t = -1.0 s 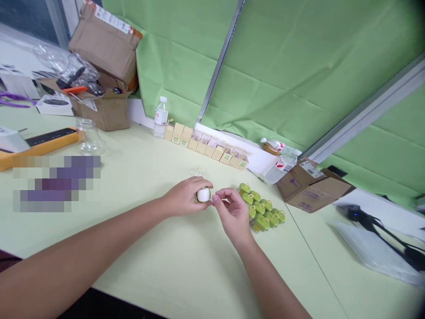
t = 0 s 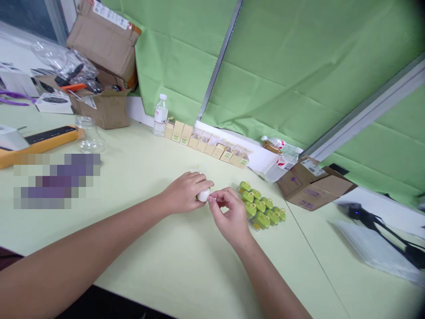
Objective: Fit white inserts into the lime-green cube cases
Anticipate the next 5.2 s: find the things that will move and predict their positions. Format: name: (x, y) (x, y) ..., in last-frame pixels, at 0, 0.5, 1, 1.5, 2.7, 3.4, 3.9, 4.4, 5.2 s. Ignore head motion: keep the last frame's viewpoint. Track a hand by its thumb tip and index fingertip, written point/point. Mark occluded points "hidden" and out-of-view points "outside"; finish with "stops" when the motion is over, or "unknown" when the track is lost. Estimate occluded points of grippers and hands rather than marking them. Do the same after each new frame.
lime-green cube case with white insert: (203, 196) (205, 199) (205, 197) (202, 194) (200, 191) (203, 196) (201, 191) (196, 188) (206, 197)
left hand: (206, 196)/(211, 189) (209, 199)/(210, 194) (206, 198)/(211, 192) (204, 196)/(209, 189) (204, 194)/(210, 186) (205, 197)/(212, 191) (205, 196)/(211, 188) (203, 194)/(208, 184) (217, 207)/(223, 193)
right hand: (212, 199)/(210, 199) (213, 202)/(214, 206) (216, 202)/(217, 206) (213, 198)/(212, 197) (222, 192)/(222, 195) (215, 195)/(216, 200) (221, 192)/(221, 196) (231, 186)/(230, 191) (210, 197)/(210, 191)

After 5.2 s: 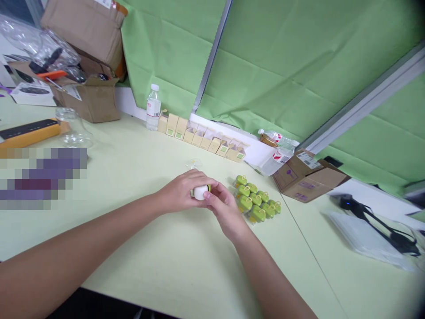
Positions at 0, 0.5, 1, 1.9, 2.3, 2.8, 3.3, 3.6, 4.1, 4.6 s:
lime-green cube case with white insert: (201, 192) (201, 193) (200, 193) (201, 195) (201, 196) (202, 200) (200, 197) (201, 193) (203, 189) (205, 185)
left hand: (212, 202)/(218, 188) (206, 200)/(214, 190) (204, 199)/(212, 191) (206, 197)/(212, 191) (206, 196)/(214, 192) (206, 197)/(213, 196) (206, 200)/(212, 194) (205, 203)/(214, 187) (209, 199)/(214, 183) (206, 189)/(216, 180)
right hand: (204, 192)/(205, 186) (197, 198)/(199, 186) (194, 197)/(197, 190) (195, 198)/(197, 199) (194, 203)/(197, 196) (191, 205)/(197, 200) (194, 201)/(201, 207) (198, 195)/(196, 194) (212, 186)/(201, 191) (207, 188)/(202, 189)

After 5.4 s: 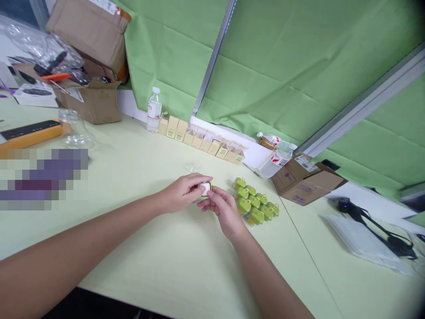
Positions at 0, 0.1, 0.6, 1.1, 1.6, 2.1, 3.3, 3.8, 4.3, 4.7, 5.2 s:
lime-green cube case with white insert: (205, 188) (205, 188) (204, 187) (209, 187) (213, 190) (213, 191) (216, 189) (204, 192) (199, 196) (197, 197) (196, 200)
clear plastic cube cover: (192, 167) (192, 167) (192, 167) (192, 167) (192, 167) (192, 167) (192, 184) (194, 200) (194, 205) stops
left hand: (203, 187)/(213, 180) (203, 187)/(213, 180) (205, 188)/(213, 180) (210, 186)/(216, 178) (210, 193)/(217, 180) (208, 196)/(215, 181) (195, 195)/(198, 184) (201, 213)/(212, 183) (195, 201)/(209, 180) (192, 195)/(203, 188) (194, 200)/(205, 192)
right hand: (207, 191)/(202, 191) (207, 191)/(202, 191) (206, 191)/(201, 191) (211, 189)/(205, 189) (216, 188)/(210, 186) (217, 187)/(214, 187) (224, 184)/(222, 187) (214, 189)/(209, 187) (208, 193)/(202, 191) (206, 195)/(200, 192) (200, 197)/(195, 195)

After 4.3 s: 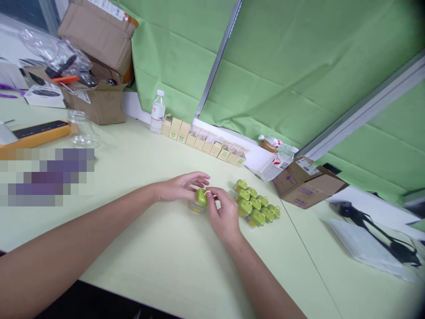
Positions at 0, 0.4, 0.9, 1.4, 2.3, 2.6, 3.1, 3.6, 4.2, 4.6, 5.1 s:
lime-green cube case with white insert: (201, 197) (200, 198) (198, 201) (213, 190) (246, 220) (247, 221) (247, 220) (248, 221) (246, 221) (216, 210) (225, 197)
clear plastic cube cover: (197, 206) (197, 206) (196, 208) (210, 196) (241, 227) (243, 228) (242, 227) (242, 228) (242, 227) (208, 213) (197, 194)
left hand: (197, 202)/(211, 181) (195, 195)/(206, 189) (196, 201)/(207, 193) (198, 181)/(200, 178) (198, 185)/(200, 182) (198, 186)/(200, 182) (198, 188)/(201, 184) (198, 187)/(201, 184) (199, 188)/(201, 184) (209, 226)/(217, 198) (201, 201)/(205, 186)
right hand: (210, 194)/(205, 192) (208, 196)/(203, 193) (202, 198)/(198, 196) (220, 189)/(216, 186) (253, 218)/(253, 221) (265, 211)/(265, 208) (247, 222)/(255, 224) (246, 224)/(250, 222) (248, 217)/(251, 223) (221, 204)/(220, 206) (231, 187)/(229, 191)

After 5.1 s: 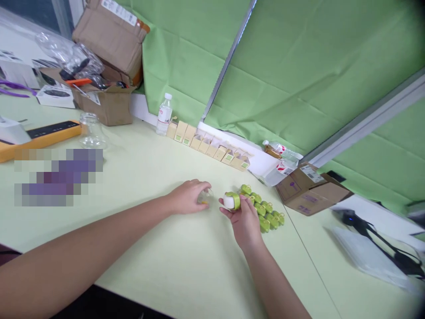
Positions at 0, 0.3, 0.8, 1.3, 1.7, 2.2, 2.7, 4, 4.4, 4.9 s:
lime-green cube case with white insert: (232, 202) (222, 204) (219, 201) (217, 207) (216, 210) (217, 212) (219, 206) (231, 183) (232, 170) (219, 204)
clear plastic cube cover: (203, 198) (194, 180) (190, 179) (187, 177) stops
left hand: (207, 206)/(211, 190) (197, 186)/(195, 175) (203, 196)/(218, 177) (207, 211)/(227, 207) (211, 212)/(228, 210) (212, 212)/(230, 212) (207, 203)/(230, 203) (204, 201)/(210, 203) (202, 199)/(207, 202) (211, 194)/(211, 197)
right hand: (238, 193)/(236, 197) (228, 195)/(224, 198) (218, 202)/(220, 195) (214, 205)/(213, 197) (213, 206)/(211, 201) (214, 208)/(213, 204) (216, 202)/(221, 203) (227, 184)/(231, 183) (233, 169)/(231, 170) (223, 193)/(216, 200)

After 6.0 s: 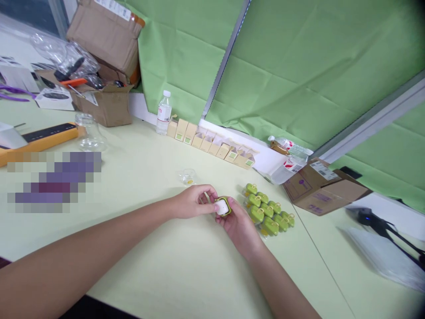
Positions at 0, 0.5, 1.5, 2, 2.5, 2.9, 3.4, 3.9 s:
lime-green cube case with white insert: (222, 206) (222, 207) (223, 206) (220, 209) (219, 206) (223, 205) (223, 205) (211, 217)
left hand: (218, 209)/(217, 202) (216, 209)/(217, 201) (212, 210)/(218, 202) (208, 203)/(213, 200) stops
right hand: (229, 197)/(221, 201) (228, 198)/(223, 201) (227, 200)/(225, 200) (217, 204)/(218, 204) (218, 204)/(219, 201) (221, 202)/(223, 198) (221, 201)/(223, 198) (209, 214)/(209, 211)

